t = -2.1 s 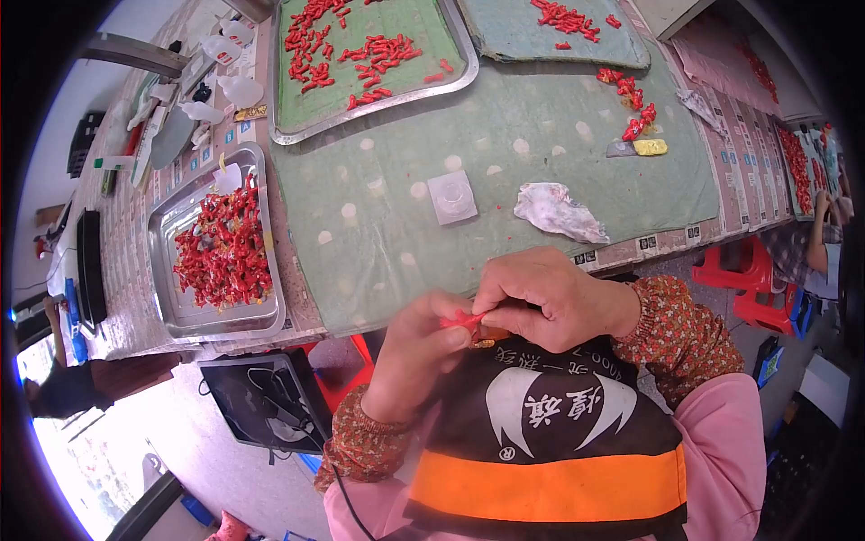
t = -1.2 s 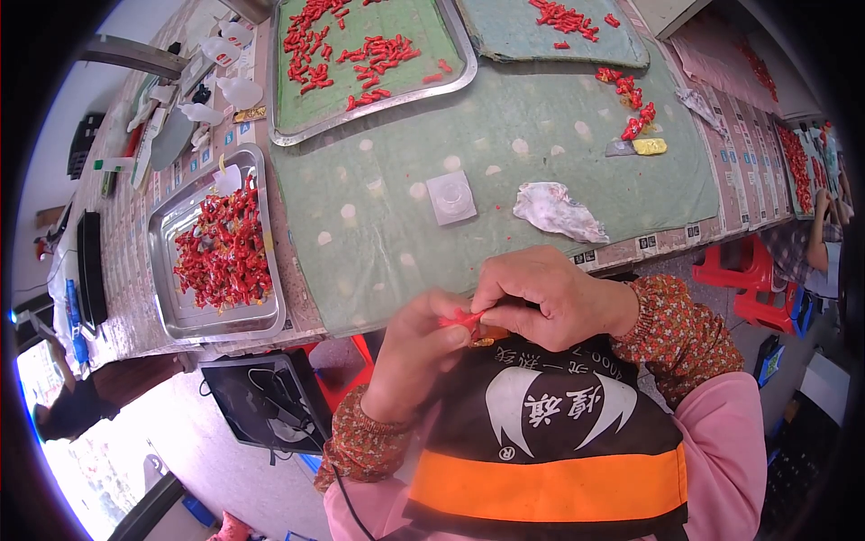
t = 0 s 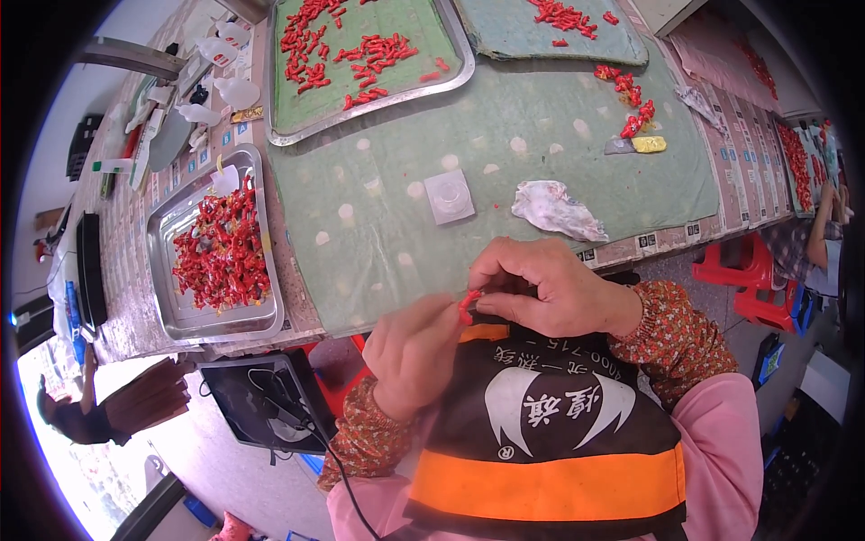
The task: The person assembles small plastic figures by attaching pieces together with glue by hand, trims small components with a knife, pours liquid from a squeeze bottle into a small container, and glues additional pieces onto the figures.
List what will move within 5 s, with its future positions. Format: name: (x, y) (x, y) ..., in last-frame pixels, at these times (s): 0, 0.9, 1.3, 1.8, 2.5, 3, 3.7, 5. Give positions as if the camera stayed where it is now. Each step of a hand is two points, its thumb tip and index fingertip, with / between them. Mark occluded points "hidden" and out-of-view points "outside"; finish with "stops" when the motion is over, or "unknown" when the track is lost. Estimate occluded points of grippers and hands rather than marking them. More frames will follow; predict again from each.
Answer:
red plastic figure: (468, 306) (466, 316) (460, 309) (291, 276) (202, 290) hidden hidden hidden
red plastic figure: (631, 127) (631, 127) (631, 127) (631, 127) (631, 127) (631, 127) (631, 127) (505, 254)
crumpled white cloth: (557, 210) (557, 210) (557, 210) (557, 210) (557, 210) (557, 210) (553, 207) (572, 188)
left hand: (455, 314)/(447, 313) (445, 331)/(451, 319) (437, 318)/(447, 311) (306, 274)/(277, 282) (217, 274)/(197, 279) (261, 299)/(247, 299) (397, 258)/(391, 265) (480, 276)/(466, 245)
right hand: (483, 307)/(481, 289) (476, 316)/(485, 308) (472, 311)/(475, 298) (510, 276)/(503, 265) (526, 257)/(521, 250) (634, 170)/(636, 163) (569, 230)/(575, 198) (512, 267)/(505, 239)

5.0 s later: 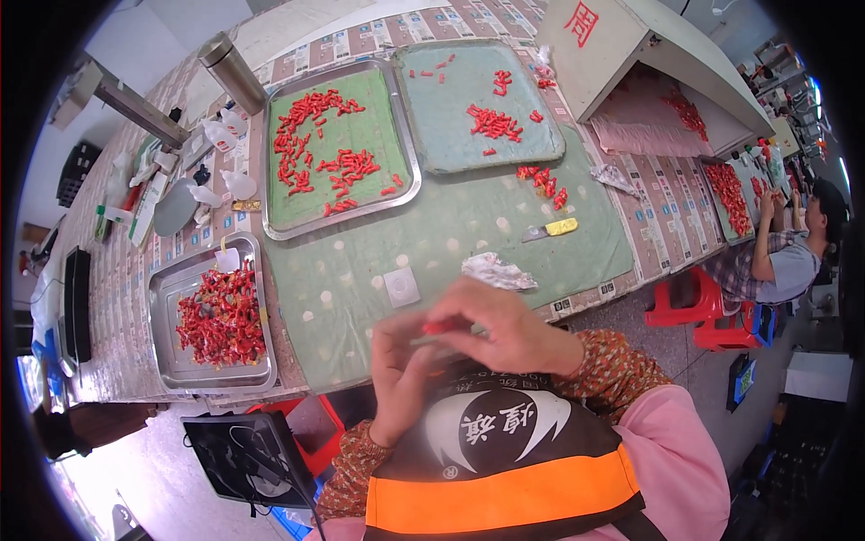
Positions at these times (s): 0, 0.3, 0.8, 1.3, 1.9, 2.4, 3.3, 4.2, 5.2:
red plastic figure: (439, 327) (395, 328) (357, 326) (361, 325) (364, 322) (366, 319) (368, 318) (392, 321) (396, 321)
small red plastic piece: (451, 58) (451, 58) (451, 58) (451, 58) (451, 58) (452, 59) (486, 193) (440, 273) (404, 286)
left hand: (426, 344)/(415, 322) (401, 336)/(397, 327) (365, 331)/(353, 324) (370, 331)/(360, 325) (374, 331)/(362, 323) (375, 329)/(363, 320) (379, 329)/(369, 315) (398, 329)/(394, 315) (394, 331)/(392, 311)
right hand: (447, 336)/(439, 317) (440, 325)/(420, 304) (490, 96)/(492, 70) (445, 82)/(437, 64) (466, 136)/(446, 123) (461, 63)/(451, 59) (496, 187)/(482, 192) (455, 273)/(450, 268) (432, 285)/(417, 278)

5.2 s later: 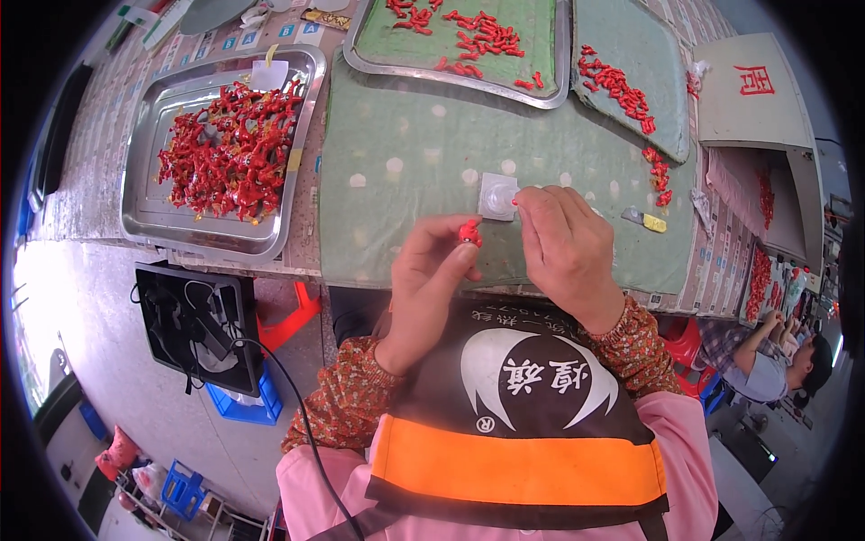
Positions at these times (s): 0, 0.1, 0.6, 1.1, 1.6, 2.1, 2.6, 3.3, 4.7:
red plastic figure: (470, 233) (469, 232) (467, 231) (471, 233) (469, 241) (470, 246) (466, 259) (475, 268) (483, 277)
small red plastic piece: (515, 202) (512, 204) (515, 195) (528, 207) (537, 222) (537, 226) (515, 256) (503, 264) (503, 275)
left hand: (468, 244)/(470, 219) (468, 245)/(470, 219) (466, 243)/(468, 220) (468, 246)/(468, 221) (468, 254)/(467, 225) (470, 258)/(465, 234) (469, 269)/(456, 249) (464, 268)/(467, 258) (466, 279)/(475, 270)
right hand: (529, 211)/(525, 198) (527, 212)/(523, 199) (528, 201)/(523, 189) (535, 207)/(536, 204) (538, 218)/(533, 220) (530, 227)/(527, 228) (506, 262)/(505, 257) (493, 272)/(496, 267) (494, 277)/(502, 274)

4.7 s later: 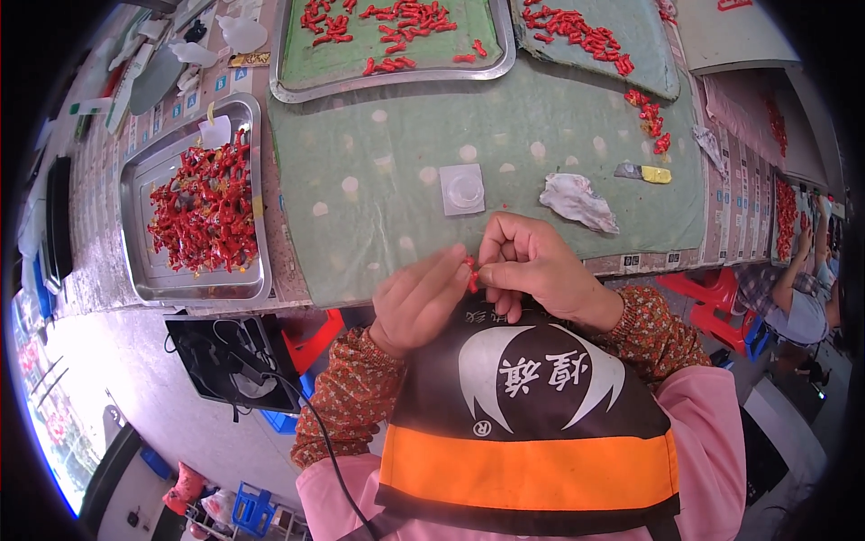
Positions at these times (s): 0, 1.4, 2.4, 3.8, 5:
red plastic figure: (470, 273) (473, 270) (468, 287) (417, 245) (394, 235)
left hand: (456, 277)/(460, 267) (457, 269)/(456, 248) (463, 297)/(460, 295) (421, 261)/(411, 245) (400, 250)/(390, 236)
right hand: (480, 272)/(489, 266) (490, 282)/(499, 271) (490, 298)/(501, 291) (494, 173)/(498, 167) (427, 42)/(428, 33)

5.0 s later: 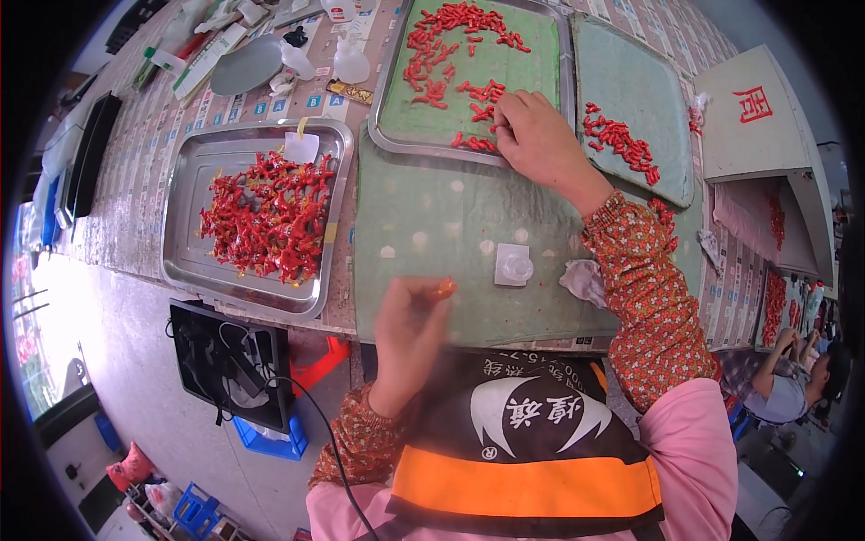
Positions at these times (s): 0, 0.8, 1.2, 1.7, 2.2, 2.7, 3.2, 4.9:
red plastic figure: (442, 289) (447, 289) (435, 283) (435, 282) (435, 280) (442, 281) (441, 282) (459, 306)
small red plastic piece: hidden hidden hidden hidden hidden hidden (484, 106) (527, 269)
left hand: (444, 303)/(439, 289) (443, 301)/(441, 284) (435, 296)/(433, 274) (434, 294)/(432, 274) (433, 293)/(429, 276) (437, 295)/(434, 276) (438, 294)/(435, 276) (460, 315)/(458, 290)
right hand: (502, 126)/(505, 117) (496, 101)/(492, 96) (486, 106)/(483, 99) (491, 111)/(488, 103) (503, 119)/(502, 110) (485, 97)/(487, 92) (491, 107)/(490, 101) (547, 282)/(539, 263)

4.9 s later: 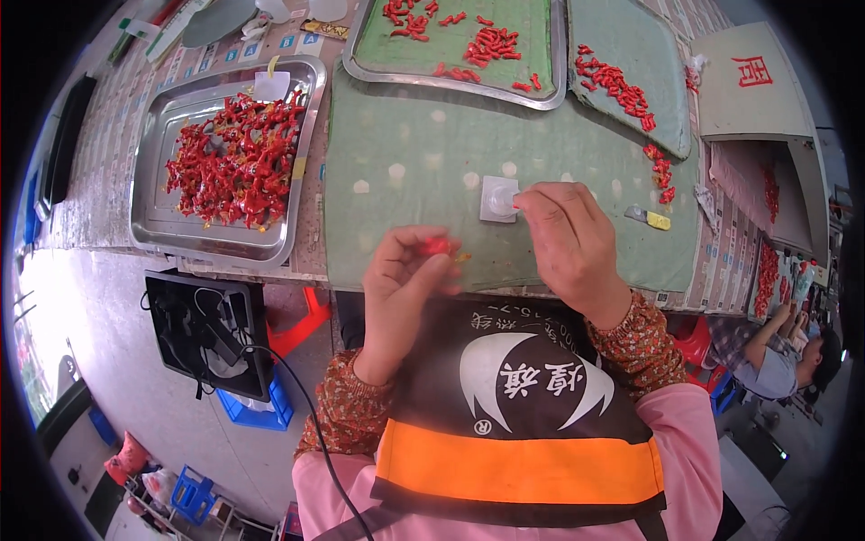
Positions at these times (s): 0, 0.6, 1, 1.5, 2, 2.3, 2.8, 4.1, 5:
red plastic figure: (439, 248) (434, 248) (437, 248) (444, 254) (450, 277) (456, 296) (467, 298) (476, 301) (477, 303)
small red plastic piece: (515, 206) (517, 209) (518, 211) (493, 251) (492, 265) (486, 279) (477, 286) hidden hidden
left hand: (441, 258)/(438, 230) (439, 256)/(437, 232) (440, 254)/(442, 234) (449, 262)/(447, 240) (456, 284)/(444, 261) (452, 291)/(448, 284) (459, 299)/(457, 293) (461, 303)/(468, 296) (458, 304)/(467, 296)
right hand: (536, 220)/(528, 198) (534, 224)/(520, 200) (532, 219)/(529, 201) (501, 254)/(498, 251) (503, 272)/(500, 257) (500, 283)/(494, 264) (490, 291)/(485, 278) (497, 295)/(489, 282) (497, 297)/(484, 285)

